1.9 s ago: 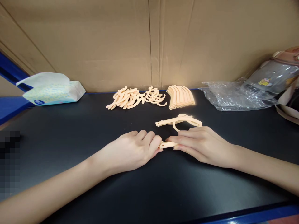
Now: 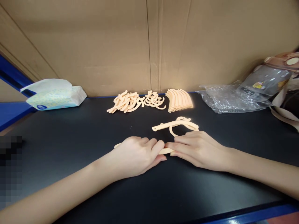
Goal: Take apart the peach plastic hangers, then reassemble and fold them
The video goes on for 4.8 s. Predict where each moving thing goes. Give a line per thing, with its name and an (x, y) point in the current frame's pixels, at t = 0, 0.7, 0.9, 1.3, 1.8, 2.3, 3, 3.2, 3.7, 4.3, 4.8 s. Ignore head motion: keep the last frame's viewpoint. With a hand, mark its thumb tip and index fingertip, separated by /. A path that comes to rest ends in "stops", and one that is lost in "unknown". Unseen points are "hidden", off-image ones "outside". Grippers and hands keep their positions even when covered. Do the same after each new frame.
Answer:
peach folding hanger: (182, 136) (181, 136) (182, 137) (181, 133) (178, 139) (177, 139) (175, 140) (174, 140) (173, 139) (171, 138) (158, 144)
peach hanger clip piece: (118, 146) (118, 145) (126, 137) (150, 145) (152, 137) (154, 138) (159, 145) (160, 148) (155, 145) (161, 135) (154, 132)
left hand: (164, 156)/(152, 154) (156, 150)/(151, 154) (150, 148)/(159, 145) (156, 140)/(157, 130) (156, 142)/(159, 135) (143, 139)/(164, 136) (153, 139)/(156, 138) (144, 135)/(157, 139) (155, 152)/(162, 142) (154, 138)/(154, 131) (155, 139)/(151, 130)
right hand: (173, 152)/(168, 147) (181, 131)/(178, 131) (181, 129)/(177, 130) (183, 125)/(177, 124) (182, 126)/(178, 123) (181, 127)/(178, 125) (180, 128)/(176, 126) (180, 128)/(175, 126) (180, 130)/(174, 129) (176, 141)/(170, 138) (175, 155)/(161, 145)

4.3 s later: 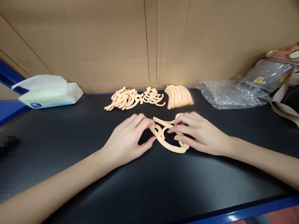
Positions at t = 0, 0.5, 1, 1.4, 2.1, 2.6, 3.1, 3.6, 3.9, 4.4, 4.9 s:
peach folding hanger: (170, 135) (157, 141) (152, 139) (142, 133) (144, 138) (147, 130) (150, 131) stops
peach hanger clip piece: (160, 132) (153, 129) (149, 124) (145, 121) hidden hidden hidden hidden hidden hidden hidden
peach hanger clip piece: (175, 120) (175, 120) (175, 120) (183, 121) (179, 132) (179, 128) (178, 130) (177, 135) (177, 134) (177, 136) (178, 137)
left hand: (153, 135)/(153, 128) (153, 136)/(149, 127) (145, 131)/(147, 124) (140, 122)/(142, 120) (153, 147)/(153, 142) (156, 140)/(155, 142) (159, 141)/(158, 144) (160, 142)/(159, 145) stops
right hand: (176, 137)/(169, 135) (174, 152)/(160, 143) (174, 154)/(165, 144) (186, 118)/(185, 116) (182, 133)/(176, 133) (178, 131)/(176, 132) (177, 133)/(175, 135) (176, 139)/(167, 140) (176, 138)/(167, 141) (172, 145)/(169, 145) (172, 142)/(172, 144)

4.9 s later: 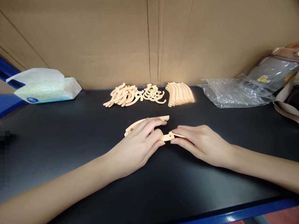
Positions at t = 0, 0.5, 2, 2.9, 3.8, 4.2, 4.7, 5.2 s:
peach folding hanger: (152, 129) (152, 130) (146, 134) (145, 137) (146, 137) (146, 133) (152, 136) (155, 139)
peach hanger clip piece: (179, 135) (178, 137) (178, 141) (162, 140) (154, 146) (154, 143) (157, 144) (158, 145)
left hand: (161, 142)/(159, 144) (163, 142)/(159, 146) (144, 119)/(148, 121) (138, 116)/(140, 113) (139, 115)/(141, 113) (142, 118)/(144, 115) (149, 127)/(152, 124) (148, 127)/(154, 127)
right hand: (173, 140)/(173, 142) (174, 142)/(174, 136) (182, 142)/(178, 145) (175, 163)/(171, 156) (179, 159)/(166, 160) (181, 148)/(163, 153) (178, 143)/(162, 141) (177, 139)/(162, 137)

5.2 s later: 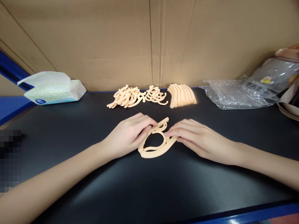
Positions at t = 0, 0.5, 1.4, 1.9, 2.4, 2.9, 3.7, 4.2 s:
peach folding hanger: (157, 139) (164, 140) (165, 137) (161, 132) (147, 115) (143, 116) (141, 114) (142, 113)
peach hanger clip piece: (161, 146) (171, 140) hidden hidden hidden hidden hidden hidden
left hand: (151, 128)/(157, 128) (150, 131)/(159, 123) (156, 144)/(163, 125) (158, 144)/(159, 124) (145, 123)/(145, 110) (151, 124)/(142, 110) (141, 121)/(146, 111) (140, 120)/(145, 114)
right hand: (179, 140)/(164, 138) (179, 133)/(171, 125) (175, 161)/(161, 132) (177, 141)/(166, 124) (176, 141)/(167, 127) (176, 141)/(168, 129) unknown

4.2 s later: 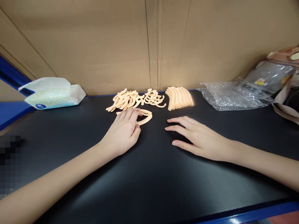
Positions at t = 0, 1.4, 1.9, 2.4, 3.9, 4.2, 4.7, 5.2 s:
peach folding hanger: (140, 116) (138, 117) (138, 117) (131, 119) stops
pair of peach hanger arms: (189, 98) (190, 95) (192, 89) (171, 143) (175, 146) stops
left hand: (138, 123)/(143, 117) (142, 122)/(143, 114) (143, 121)/(142, 112) (149, 132)/(153, 125) (148, 126)/(147, 121) (121, 102)/(121, 103) (114, 99)/(109, 98) (112, 101)/(110, 101)
right hand: (174, 143)/(166, 132) (186, 92)/(189, 85) (190, 88)/(192, 78) (176, 147)/(160, 136) (173, 143)/(166, 129) (175, 126)/(171, 120) (165, 102)/(164, 103) (156, 100)/(158, 103)

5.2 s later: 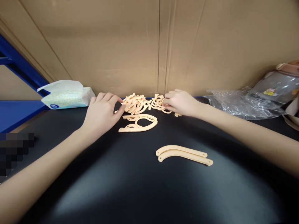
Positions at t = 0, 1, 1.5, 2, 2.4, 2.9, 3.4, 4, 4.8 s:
peach hanger hook: (166, 110) (162, 132) stops
pair of peach hanger clip pieces: hidden (125, 108) (126, 107) (128, 101) (129, 98) (166, 115) (175, 133) stops
left hand: (125, 105)/(122, 105) (132, 111)/(127, 110) (133, 111)/(127, 111) (131, 110)/(127, 114) (126, 101)/(122, 105) (149, 120)/(147, 121) (162, 136)/(162, 138) (156, 128)/(166, 125) (164, 136)/(161, 137)
right hand: (165, 106)/(167, 108) (176, 134)/(171, 136) (172, 139)/(168, 137) (173, 138)/(168, 136) (173, 138)/(168, 136) (183, 111)/(172, 116) (182, 129)/(178, 128) (183, 126)/(182, 128) (181, 130)/(180, 132)

